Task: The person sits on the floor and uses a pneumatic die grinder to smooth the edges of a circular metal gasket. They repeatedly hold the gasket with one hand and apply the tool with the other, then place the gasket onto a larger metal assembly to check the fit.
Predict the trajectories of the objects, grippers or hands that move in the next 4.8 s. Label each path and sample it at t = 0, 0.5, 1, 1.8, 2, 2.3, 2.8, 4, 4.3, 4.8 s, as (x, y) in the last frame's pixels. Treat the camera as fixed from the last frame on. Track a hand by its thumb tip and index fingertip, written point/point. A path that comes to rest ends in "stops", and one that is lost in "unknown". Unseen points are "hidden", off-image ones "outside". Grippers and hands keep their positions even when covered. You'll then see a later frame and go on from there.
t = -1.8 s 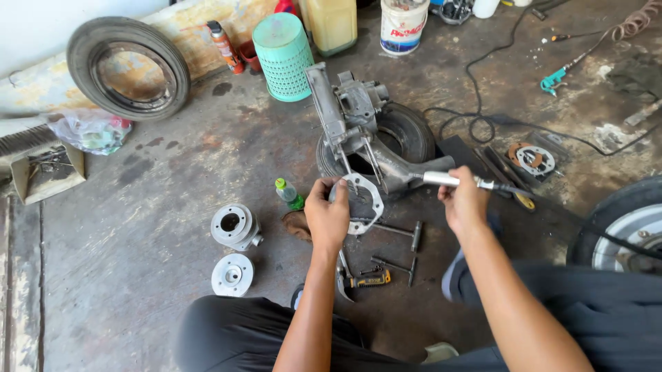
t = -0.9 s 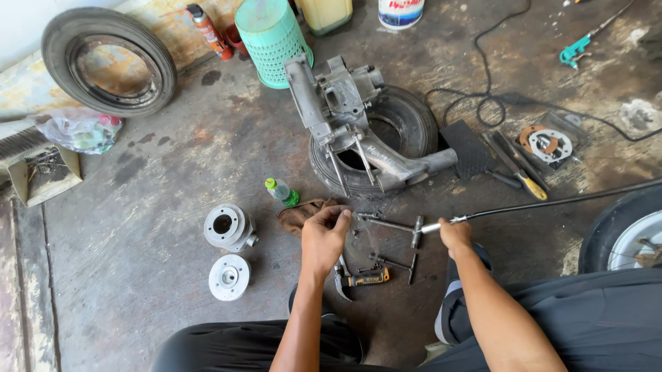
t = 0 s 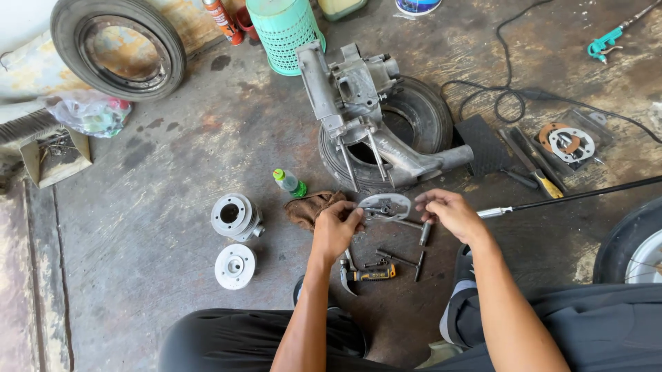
silver metal ring gasket: (384, 207) (379, 203) (381, 202) (382, 199) (379, 198) (372, 197) (369, 196) (364, 185) stops
left hand: (359, 213)/(360, 211) (357, 211)/(359, 212) (355, 211)/(357, 209) (343, 204)/(355, 208) (354, 211)/(353, 212) (349, 206)/(347, 210) (346, 201)/(342, 203) (347, 200)/(343, 196) stops
right hand: (428, 207)/(417, 201) (405, 204)/(402, 196) (413, 192)/(406, 188) (402, 190)/(405, 187) (400, 189)/(403, 184) (399, 189)/(398, 185) (393, 197)/(392, 191) (388, 182)/(386, 177) stops

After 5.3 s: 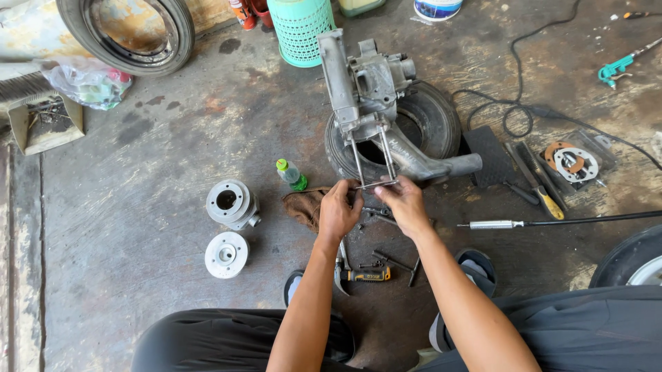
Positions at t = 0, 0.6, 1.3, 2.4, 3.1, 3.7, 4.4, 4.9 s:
silver metal ring gasket: (374, 185) (375, 184) (375, 183) (375, 183) (375, 177) (385, 176) (384, 175) (388, 164)
left hand: (361, 195)/(357, 190) (360, 195)/(357, 191) (359, 194)/(355, 191) (355, 192)/(353, 188) (386, 176)/(385, 174) (390, 176)/(387, 174) (389, 174)/(386, 173) (391, 167)/(385, 166)
right hand: (378, 189)/(384, 178) (391, 185)/(398, 176) (396, 181)/(397, 176) (397, 182)/(396, 176) (396, 178)/(393, 172) (397, 174)/(394, 171) (398, 171)/(394, 170) (398, 164)/(396, 159)

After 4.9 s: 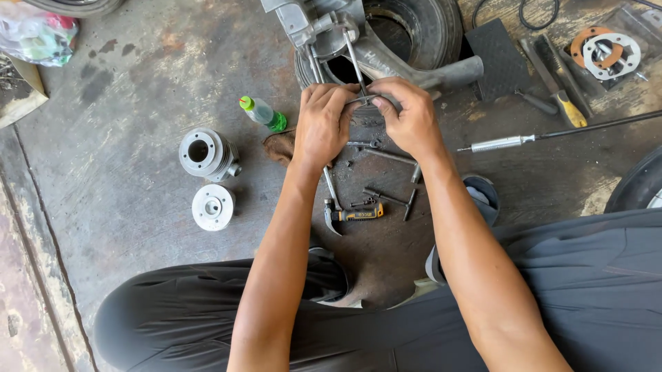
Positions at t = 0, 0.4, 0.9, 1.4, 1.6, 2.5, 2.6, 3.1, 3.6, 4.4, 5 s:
silver metal ring gasket: (360, 99) (359, 100) (359, 101) (356, 106) (352, 107) (351, 110) (351, 111) (349, 112) (350, 111) (357, 100) (355, 99)
left hand: (362, 102)/(356, 102) (364, 102)/(357, 98) (362, 104)/(356, 99) (358, 106)/(346, 93) (314, 130)/(310, 104) (333, 127)/(331, 120) (333, 125)/(332, 120) (334, 126)/(330, 123) (339, 131)/(329, 99) (360, 103)/(356, 99) (360, 100)/(356, 97)
right hand: (372, 97)/(368, 91) (372, 95)/(366, 91) (372, 97)/(364, 93) (376, 101)/(368, 95) (376, 100)/(370, 98) (377, 99)/(372, 103) (376, 99)/(373, 103) (377, 102)/(373, 104) (370, 106)/(369, 95) (378, 72)/(360, 83) (377, 76)/(359, 89)

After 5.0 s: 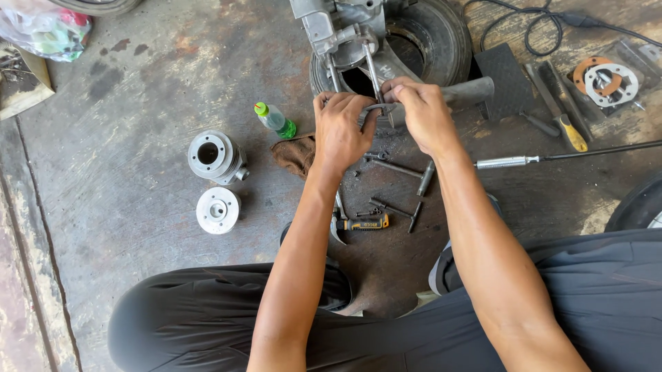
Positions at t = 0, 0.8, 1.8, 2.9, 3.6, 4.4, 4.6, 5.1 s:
silver metal ring gasket: (372, 107) (366, 108) (369, 115) (363, 122) (365, 125) (366, 130) (369, 128) (381, 136)
left hand: (377, 109)/(374, 105) (374, 110)/(371, 105) (375, 115)/(374, 110) (358, 132)/(343, 110) (354, 140)/(345, 124) (359, 141)/(349, 134) (360, 140)/(348, 137) (364, 153)/(345, 142)
right hand: (395, 87)/(376, 99) (384, 100)/(378, 101) (380, 115)/(384, 110) (392, 119)/(386, 114) (392, 115)/(385, 116) (396, 121)/(389, 129) (397, 122)/(391, 125) (408, 125)/(401, 128)

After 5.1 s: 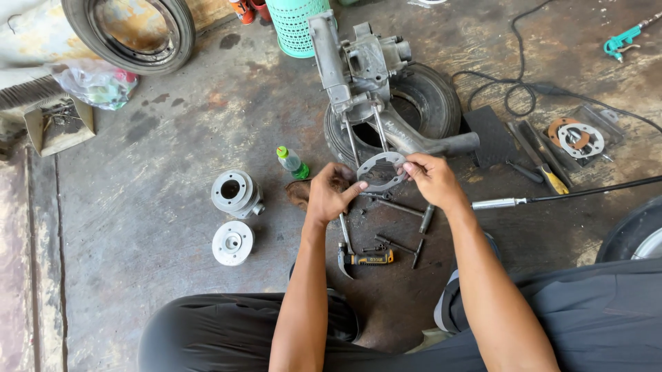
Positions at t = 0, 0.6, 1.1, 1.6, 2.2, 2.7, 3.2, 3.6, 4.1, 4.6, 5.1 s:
silver metal ring gasket: (382, 173) (403, 180) (408, 184) (386, 188) (363, 180) (367, 173) stops
silver die grinder with black flexible shaft: (496, 203) (490, 200) (484, 200) (543, 141) (443, 184) (421, 190) (404, 192) (400, 194) stops
left hand: (366, 187)/(349, 177) (394, 161)/(396, 154) (399, 164)/(399, 158) (375, 172)/(372, 159) (347, 173)/(347, 164) (352, 171)/(351, 169) (357, 176)/(354, 176) stops
right hand: (406, 164)/(400, 167) (494, 192)/(507, 206) (490, 196)/(482, 202) (531, 128)/(555, 117) (432, 199)/(440, 175) (406, 201)/(411, 173) (392, 204)/(397, 176) (389, 206)/(393, 178) stops

